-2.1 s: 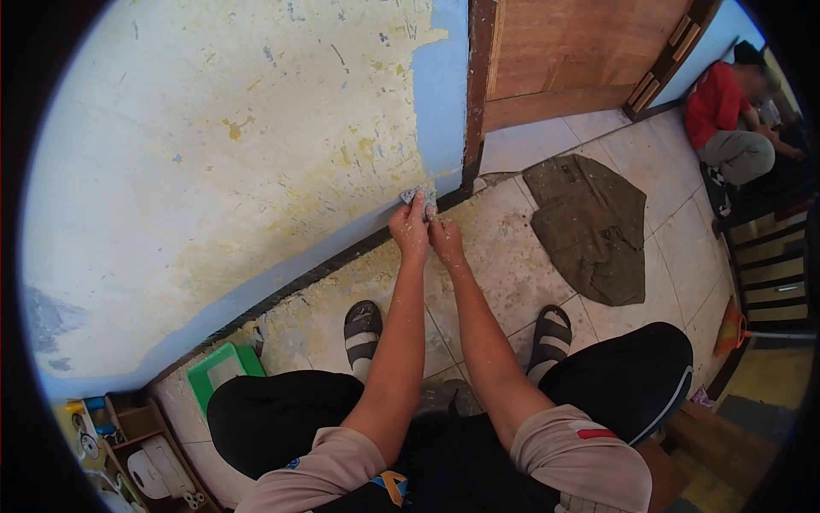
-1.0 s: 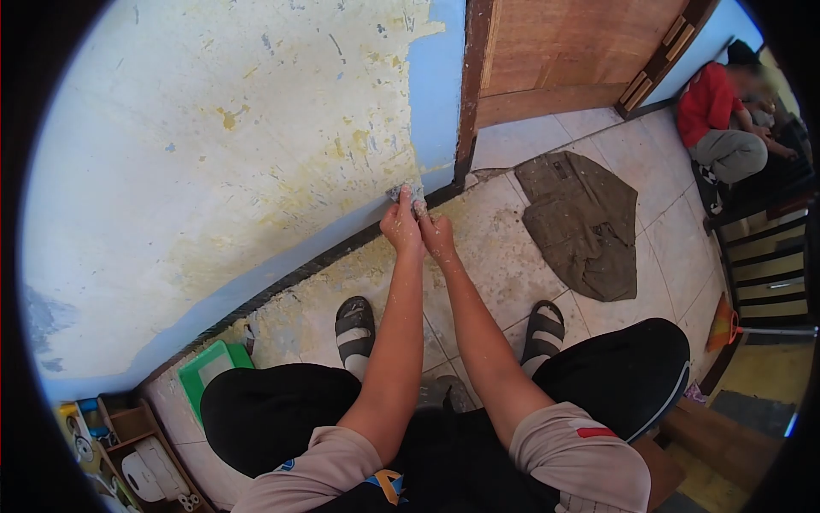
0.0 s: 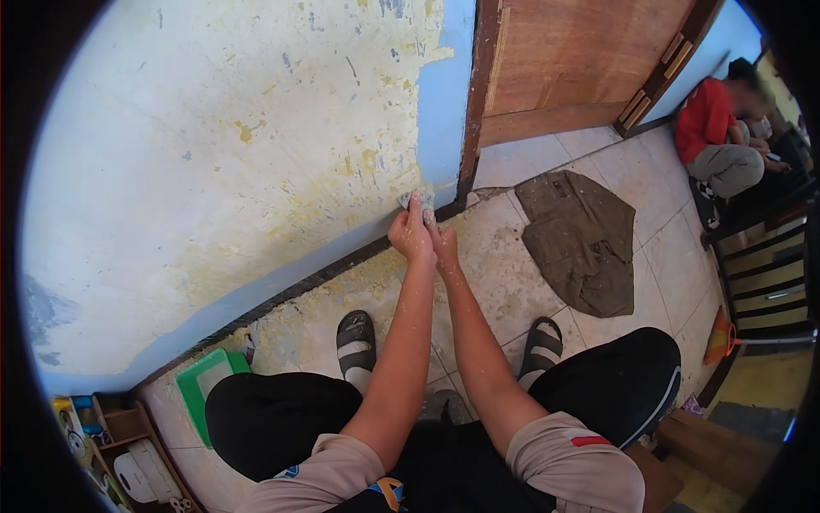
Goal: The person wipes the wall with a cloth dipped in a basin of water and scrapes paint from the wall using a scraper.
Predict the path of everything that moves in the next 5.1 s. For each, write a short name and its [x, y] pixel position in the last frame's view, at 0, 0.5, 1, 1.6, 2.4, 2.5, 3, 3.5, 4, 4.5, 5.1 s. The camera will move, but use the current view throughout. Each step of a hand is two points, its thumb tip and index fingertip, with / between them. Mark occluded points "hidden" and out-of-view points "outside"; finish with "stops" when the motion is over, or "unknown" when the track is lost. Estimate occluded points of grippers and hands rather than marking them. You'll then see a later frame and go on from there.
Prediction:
metal paint scraper: [420, 206] [415, 215] [417, 203] [416, 216] [414, 209] [415, 201] [414, 209] [402, 184] [412, 192] [412, 209] [412, 194]
left hand: [415, 195]/[424, 210] [410, 205]/[417, 221] [414, 195]/[422, 210] [411, 202]/[417, 216] [410, 200]/[415, 216] [408, 193]/[414, 209] [412, 200]/[418, 215] [395, 176]/[407, 195] [405, 185]/[412, 204] [408, 198]/[415, 217] [405, 184]/[412, 202]
right hand: [426, 212]/[423, 236] [419, 222]/[419, 246] [424, 214]/[424, 238] [421, 221]/[424, 247] [419, 217]/[421, 241] [417, 210]/[417, 234] [423, 217]/[424, 245] [412, 191]/[415, 213] [418, 202]/[418, 228] [419, 215]/[421, 240] [420, 197]/[419, 226]

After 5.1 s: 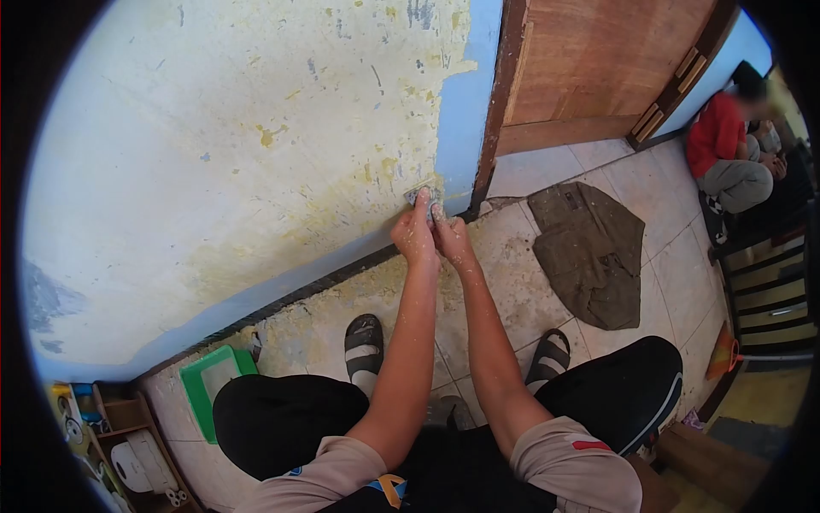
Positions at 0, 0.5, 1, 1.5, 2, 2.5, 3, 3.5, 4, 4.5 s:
metal paint scraper: [428, 203] [425, 196] [427, 202] [426, 205] [424, 207] [425, 186] [421, 183] [421, 183] [423, 205] [417, 214]
left hand: [422, 192]/[427, 210] [421, 182]/[426, 204] [426, 189]/[429, 202] [424, 191]/[429, 206] [423, 191]/[426, 203] [423, 173]/[427, 183] [421, 174]/[426, 189] [421, 169]/[424, 185] [424, 189]/[426, 202] [417, 202]/[423, 212]
right hand: [436, 206]/[434, 234] [435, 199]/[430, 223] [440, 204]/[439, 241] [435, 210]/[434, 239] [433, 208]/[432, 238] [435, 195]/[432, 227] [432, 190]/[425, 220] [434, 190]/[435, 225] [434, 206]/[433, 240] [424, 218]/[427, 245]

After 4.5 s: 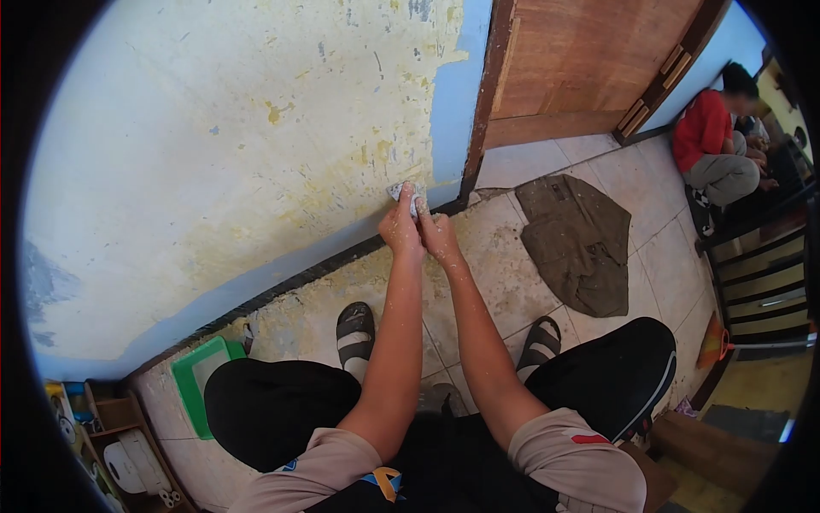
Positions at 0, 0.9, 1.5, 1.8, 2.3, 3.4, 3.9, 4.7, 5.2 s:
metal paint scraper: [409, 199] [409, 192] [404, 164] [405, 176] [404, 179] [420, 194] [422, 194] [422, 167] [422, 185]
left hand: [409, 186]/[414, 197] [409, 177]/[413, 193] [403, 152]/[409, 173] [399, 165]/[409, 183] [393, 173]/[409, 184] [419, 187]/[426, 200] [419, 183]/[425, 203] [419, 153]/[428, 177] [420, 172]/[425, 198]
right hand: [416, 203]/[418, 230] [420, 193]/[416, 217] [417, 170]/[415, 195] [414, 182]/[418, 207] [417, 190]/[418, 212] [432, 202]/[434, 234] [433, 199]/[436, 229] [435, 171]/[438, 209] [435, 189]/[432, 216]

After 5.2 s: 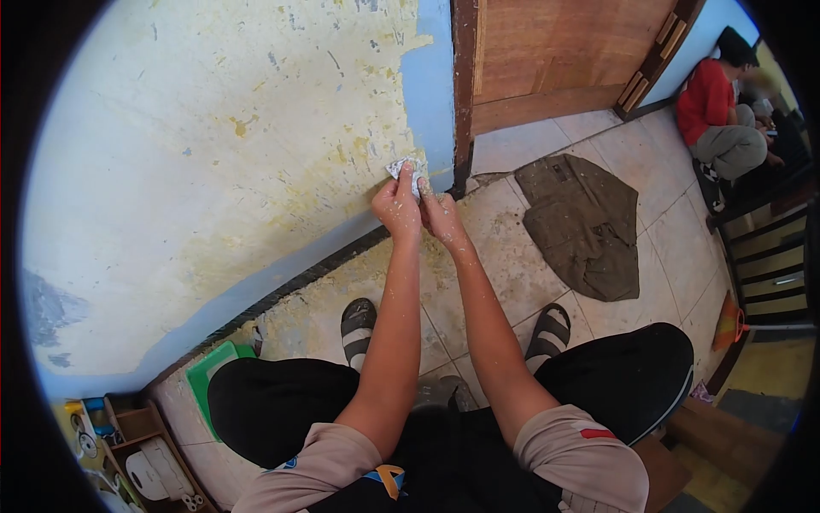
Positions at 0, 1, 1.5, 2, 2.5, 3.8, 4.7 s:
metal paint scraper: [409, 177] [391, 100] [404, 159] [401, 153] [397, 128] stops
left hand: [404, 165]/[413, 190] [383, 82]/[396, 109] [402, 146]/[410, 163] [399, 139]/[408, 156] [392, 115]/[400, 148] [393, 118]/[401, 139] [395, 121]/[399, 144]
right hand: [422, 180]/[422, 208] [407, 104]/[416, 151] [419, 162]/[422, 200] [416, 156]/[421, 197] [413, 136]/[417, 178] [411, 137]/[414, 183] [410, 139]/[411, 182]

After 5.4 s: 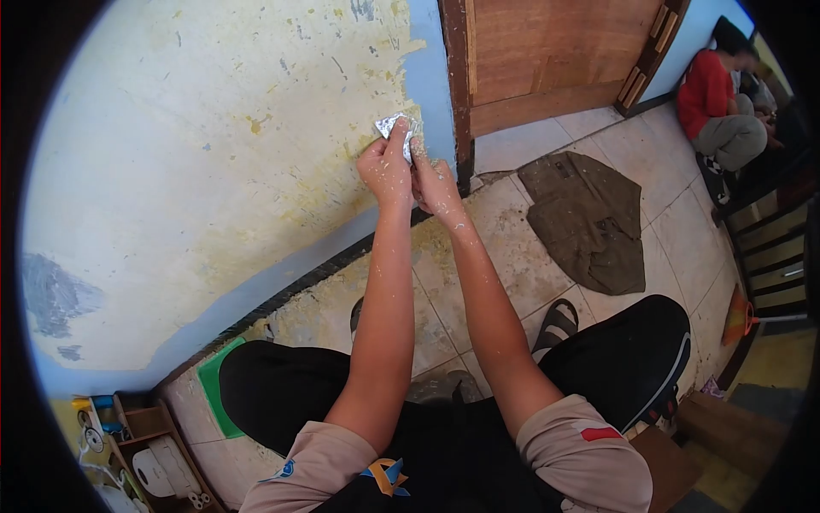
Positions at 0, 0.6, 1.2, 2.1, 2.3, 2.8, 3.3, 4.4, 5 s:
metal paint scraper: [400, 136] [402, 135] [396, 137] [386, 104] [385, 107] [389, 109] [399, 125] [398, 103] [398, 96]
left hand: [400, 124]/[405, 148] [405, 120]/[411, 139] [396, 119]/[403, 144] [390, 93]/[395, 112] [386, 93]/[393, 116] [391, 100]/[395, 131] [402, 117]/[404, 141] [400, 91]/[406, 113] [400, 84]/[404, 101]
right hand: [416, 140]/[420, 183] [419, 137]/[426, 182] [414, 139]/[422, 181] [405, 107]/[416, 155] [408, 109]/[414, 160] [408, 114]/[413, 163] [418, 130]/[428, 179] [417, 103]/[427, 154] [419, 94]/[431, 146]

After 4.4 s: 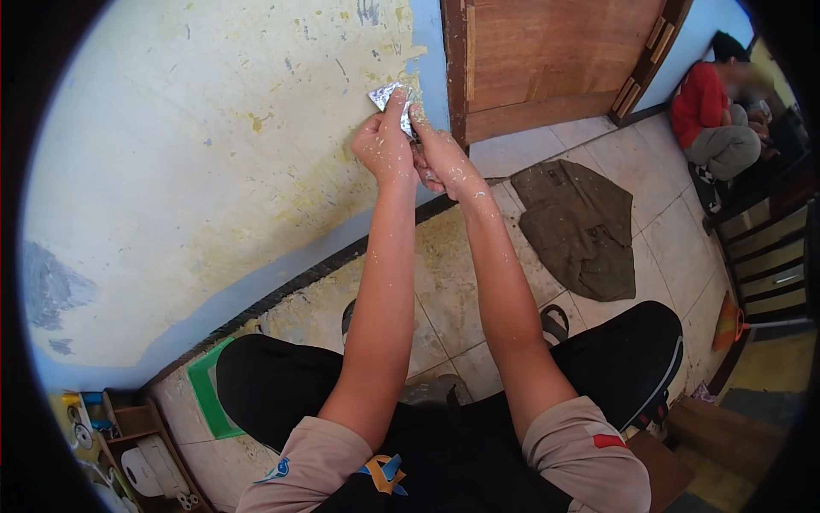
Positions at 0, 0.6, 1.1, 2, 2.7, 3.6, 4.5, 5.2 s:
metal paint scraper: [397, 106] [398, 100] [389, 111] [386, 91] [378, 120] [423, 201] [420, 197] [418, 196]
left hand: [400, 96]/[405, 117] [400, 88]/[403, 105] [391, 93]/[395, 120] [389, 78]/[396, 103] [377, 103]/[380, 126] [422, 193]/[421, 206] [419, 188]/[422, 203] [417, 187]/[420, 201]
right hand: [416, 108]/[424, 158] [419, 99]/[429, 150] [410, 109]/[423, 161] [408, 94]/[423, 147] [396, 122]/[403, 172] [433, 207]/[435, 236] [428, 202]/[429, 226] [425, 201]/[427, 227]

